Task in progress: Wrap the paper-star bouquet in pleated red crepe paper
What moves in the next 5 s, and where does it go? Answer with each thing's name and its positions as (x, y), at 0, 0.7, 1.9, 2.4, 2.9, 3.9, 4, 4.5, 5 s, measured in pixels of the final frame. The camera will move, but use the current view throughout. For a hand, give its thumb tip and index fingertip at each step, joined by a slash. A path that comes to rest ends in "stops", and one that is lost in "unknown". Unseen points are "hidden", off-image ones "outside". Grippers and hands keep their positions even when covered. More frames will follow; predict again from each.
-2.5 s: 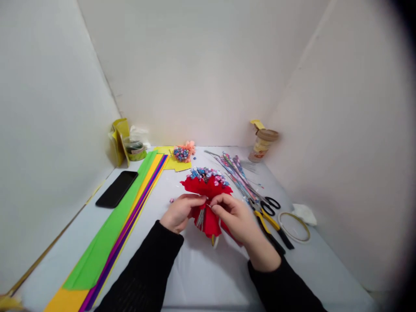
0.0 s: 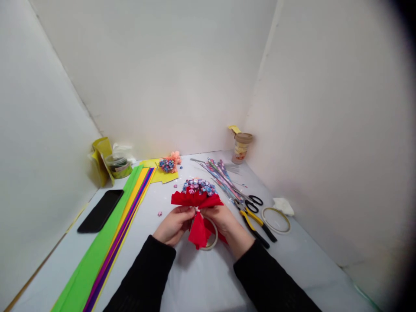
paper-star bouquet in red wrap: (198, 205) (197, 203) (207, 203) (206, 203) (210, 200) (197, 199) (196, 200) (202, 202) (203, 201)
thin white tape roll: (207, 234) (196, 235) (196, 236) (195, 231) (203, 237) (206, 230) (205, 230) (200, 236) (199, 238)
left hand: (198, 210)/(198, 212) (200, 208)/(202, 203) (201, 212)/(209, 211) (204, 210)/(207, 204) (210, 213)/(210, 206) (200, 207)/(201, 206) (199, 207)/(200, 206) (202, 209)/(205, 208) (203, 211)/(204, 211)
right hand: (197, 210)/(198, 206) (198, 208)/(198, 211) (209, 207)/(210, 209) (209, 207)/(211, 210) (213, 205)/(218, 208) (205, 208)/(199, 208) (205, 208)/(199, 210) (204, 208)/(204, 209) unknown

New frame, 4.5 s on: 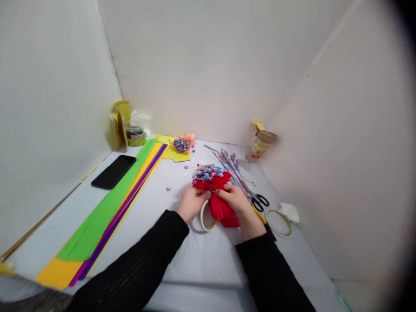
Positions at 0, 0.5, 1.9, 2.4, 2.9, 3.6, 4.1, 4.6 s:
paper-star bouquet in red wrap: (213, 186) (215, 186) (216, 187) (217, 185) (239, 178) (215, 186) (218, 188) (211, 187)
thin white tape roll: (207, 216) (206, 217) (207, 217) (207, 214) (200, 193) (197, 184) stops
left hand: (213, 192)/(215, 192) (215, 194)/(214, 195) (211, 196)/(211, 196) (213, 192)/(213, 189) (199, 184)/(194, 183) (194, 197)/(195, 180) (207, 192)/(212, 191) (210, 193)/(209, 191)

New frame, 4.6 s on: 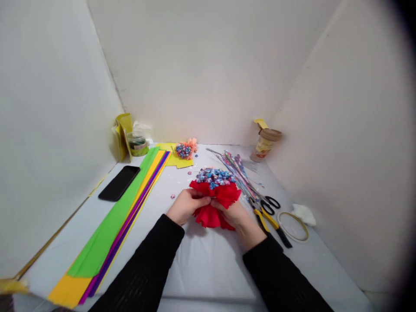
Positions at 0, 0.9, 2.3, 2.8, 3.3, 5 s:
paper-star bouquet in red wrap: (214, 193) (211, 187) (222, 190) (221, 198) (222, 195) (216, 191)
left hand: (214, 200)/(213, 196) (213, 195)/(209, 190) (199, 184)/(198, 189) (197, 183)/(198, 189) (198, 188)/(199, 180) (216, 199)/(215, 190)

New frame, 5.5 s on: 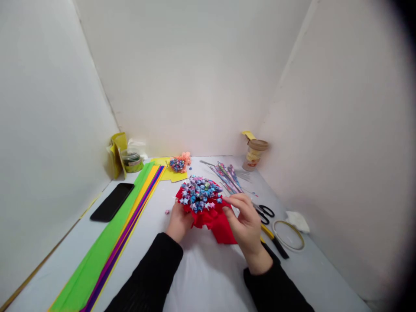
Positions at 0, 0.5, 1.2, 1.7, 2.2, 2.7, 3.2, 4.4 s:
paper-star bouquet in red wrap: (201, 201) (204, 204) (204, 205) (202, 204) (203, 205) (203, 205) (201, 204) (207, 211)
left hand: (204, 204)/(200, 198) (198, 212)/(199, 207) (195, 206)/(192, 198) (189, 194)/(191, 194) (193, 195)/(192, 193) (190, 195)/(191, 194) (194, 202)/(190, 197) (205, 219)/(202, 198)
right hand: (227, 207)/(224, 201) (226, 208)/(219, 207) (221, 212)/(219, 209) (232, 210)/(227, 206) (223, 208)/(219, 209) (231, 208)/(228, 202) (228, 209)/(224, 203) (223, 220)/(217, 218)

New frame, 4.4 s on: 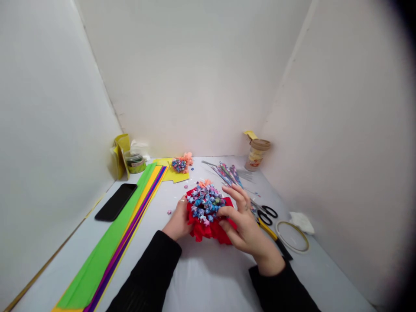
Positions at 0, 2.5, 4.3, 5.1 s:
paper-star bouquet in red wrap: (208, 211) (196, 196) (169, 177) (174, 185)
left hand: (206, 219)/(203, 198) (200, 202)/(201, 204) (164, 187)/(163, 188) (164, 176)/(164, 175)
right hand: (225, 219)/(218, 217) (211, 206)/(209, 208) (226, 202)/(224, 197) (231, 206)/(233, 200)

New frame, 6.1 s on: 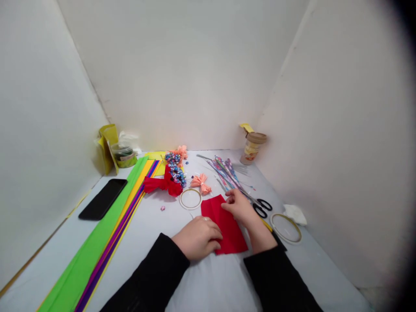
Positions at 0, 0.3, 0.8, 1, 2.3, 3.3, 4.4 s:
red crepe paper sheet: (223, 224) (236, 186) (220, 205) (211, 215) (209, 215) (203, 209) (210, 212)
left hand: (221, 244)/(227, 243) (209, 205)/(213, 216) (190, 194)/(195, 187) (209, 209)/(204, 194) (179, 188)/(182, 189) (209, 205)/(204, 197) (202, 197)/(200, 192)
right hand: (224, 203)/(224, 194) (245, 187)/(244, 185) unknown

